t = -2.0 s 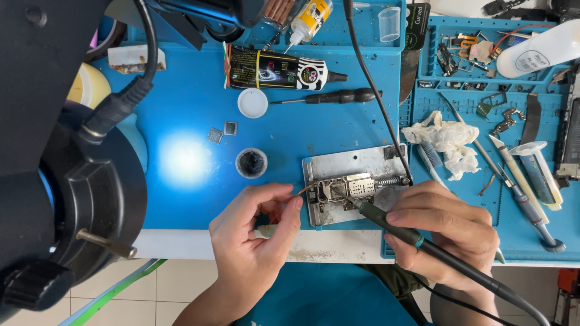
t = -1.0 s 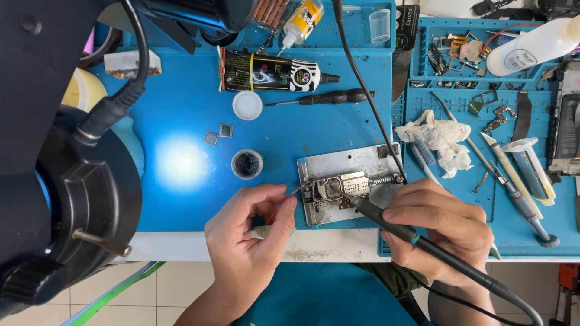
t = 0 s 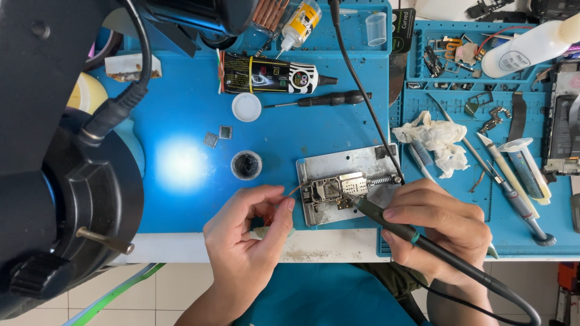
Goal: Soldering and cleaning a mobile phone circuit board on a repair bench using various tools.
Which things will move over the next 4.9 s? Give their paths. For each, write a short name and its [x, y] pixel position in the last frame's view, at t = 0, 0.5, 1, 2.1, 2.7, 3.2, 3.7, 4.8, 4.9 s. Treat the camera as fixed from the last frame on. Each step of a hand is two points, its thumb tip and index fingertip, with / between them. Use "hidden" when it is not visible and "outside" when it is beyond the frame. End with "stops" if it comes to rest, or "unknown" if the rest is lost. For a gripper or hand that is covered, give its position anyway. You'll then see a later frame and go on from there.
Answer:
soldering iron: [415, 238] [455, 245] [467, 260] outside outside hidden hidden hidden hidden
green spool of copper desoldering wick: [263, 232] [251, 233] [200, 198] stops
white plastic squeeze bottle: [525, 51] [525, 51] [525, 51] [525, 51] [525, 51] [525, 51] [525, 51] [436, 166] [434, 166]
left hand: [290, 203]/[284, 193] [252, 202]/[244, 197] [200, 171]/[196, 169] [151, 217]/[118, 220] [174, 189]/[124, 174] unknown
right hand: [383, 230]/[387, 217] [425, 238]/[434, 222] [443, 243]/[467, 232] outside outside unknown

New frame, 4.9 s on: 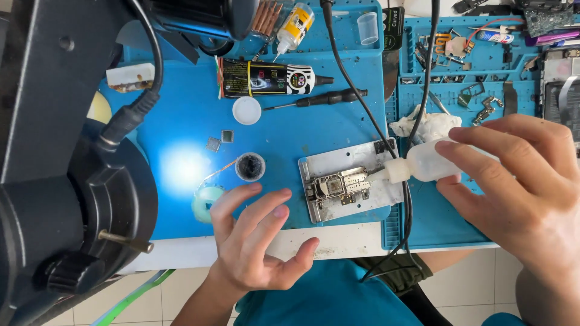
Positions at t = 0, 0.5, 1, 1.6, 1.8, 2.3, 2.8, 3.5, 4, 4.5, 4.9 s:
white plastic squeeze bottle: [434, 160] [435, 165] [439, 164] [438, 166] [438, 167] [447, 172] outside [531, 36] [517, 40] stops
green and white toothbrush: [453, 196] [453, 196] [453, 196] [453, 196] [453, 196] [453, 196] [453, 196] [453, 196] [449, 190] [417, 201] [410, 205]
left hand: [314, 243]/[285, 209] [310, 240]/[280, 209] [310, 240]/[280, 208] [312, 237]/[280, 209] [311, 238]/[279, 210] [308, 239]/[276, 213] [301, 248]/[251, 222] [297, 247]/[242, 219] [299, 246]/[247, 221] [323, 228]/[294, 196] [324, 228]/[297, 195]
right hand: [450, 151]/[445, 148] [447, 157]/[439, 152] [453, 157]/[445, 153] [451, 163]/[443, 159] [446, 168]/[442, 161] [457, 166]/[451, 161] [542, 140]/outside [498, 59]/[558, 17] [457, 211]/[464, 185] [450, 223]/[434, 201] [445, 227]/[423, 207]

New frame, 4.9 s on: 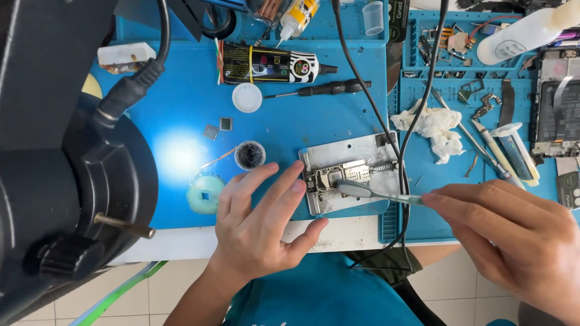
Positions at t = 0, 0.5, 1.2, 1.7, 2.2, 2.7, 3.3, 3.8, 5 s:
green and white toothbrush: [412, 199] [418, 199] [411, 177] [404, 184] [404, 176] [400, 189] [410, 185] [405, 187] [412, 186]
right hand: [449, 220]/[427, 200] [454, 217]/[432, 200] [449, 196]/[428, 179] [440, 201]/[418, 186] [441, 187]/[417, 179] [438, 198]/[413, 189] [456, 198]/[429, 192] [432, 209]/[413, 191] [441, 206]/[425, 190]

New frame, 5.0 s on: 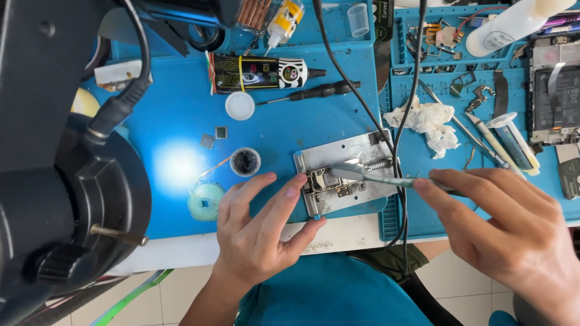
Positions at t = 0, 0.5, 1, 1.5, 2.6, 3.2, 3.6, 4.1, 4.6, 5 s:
green and white toothbrush: [408, 183] [400, 189] [386, 180] [389, 193] [405, 185] [398, 189] [404, 186] [421, 180] [443, 182] [424, 202]
left hand: [325, 218]/[296, 191] [326, 218]/[297, 190] [325, 217]/[296, 190] [326, 217]/[297, 190] [326, 217]/[295, 190] [325, 219]/[295, 190] [326, 219]/[297, 192] [323, 218]/[301, 205] [321, 223]/[287, 231] [323, 226]/[284, 239]
right hand: [436, 202]/[419, 187] [439, 204]/[414, 191] [417, 196]/[396, 181] [422, 209]/[400, 194] [445, 195]/[415, 182] [433, 203]/[407, 188] [439, 196]/[414, 185] [461, 198]/[425, 178] [491, 200]/[446, 184] [450, 222]/[423, 200]

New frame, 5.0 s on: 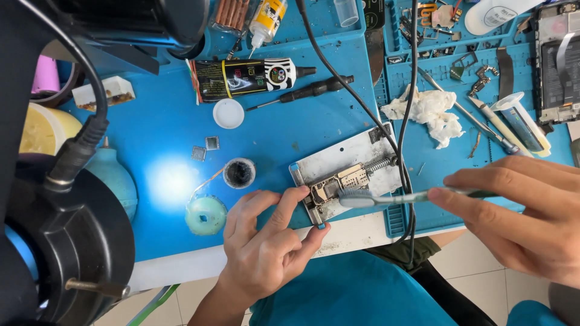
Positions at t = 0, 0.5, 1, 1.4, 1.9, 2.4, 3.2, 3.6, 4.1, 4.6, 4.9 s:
green and white toothbrush: [432, 195] [430, 199] [421, 191] [412, 197] [406, 187] [405, 197] [473, 202] [523, 204] [498, 198] [452, 223] [443, 229]
metal holder with clamped phone circuit board: [346, 175] [347, 175] [347, 175] [349, 174] [349, 174] [350, 173] [347, 176] [335, 174] [334, 163] [331, 161] [335, 160]
left hand: [328, 228]/[288, 245] [327, 228]/[289, 244] [326, 230]/[287, 246] [325, 230]/[284, 248] [326, 230]/[284, 246] [325, 229]/[285, 245] [342, 236]/[292, 258] [337, 237]/[287, 265] [353, 229]/[297, 231] [348, 225]/[293, 236] [353, 227]/[298, 245]
right hand: [462, 214]/[431, 193] [466, 218]/[432, 194] [461, 211]/[430, 188] [443, 217]/[423, 196] [436, 203]/[420, 186] [444, 211]/[416, 192] [499, 219]/[482, 190] [567, 253]/[537, 237] [530, 258]/[510, 225] [450, 234]/[473, 229] [461, 248]/[461, 233]

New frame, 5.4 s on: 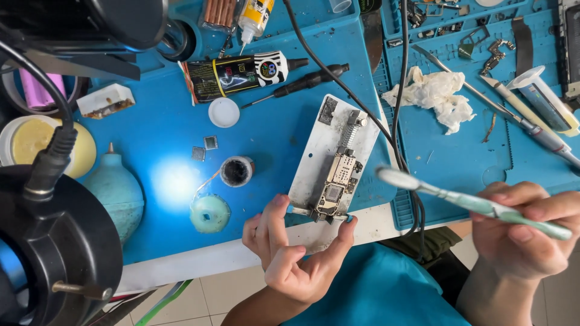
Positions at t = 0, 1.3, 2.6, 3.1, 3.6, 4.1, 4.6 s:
green and white toothbrush: [478, 206] [457, 221] [423, 211] [412, 221] [439, 209] [432, 222] [450, 220]
right hand: [516, 230]/[528, 218] [494, 242]/[515, 232] [453, 233]/[472, 223] [446, 243]/[459, 232] [479, 229]/[497, 222] [468, 239]/[477, 231] [485, 238]/[498, 229]

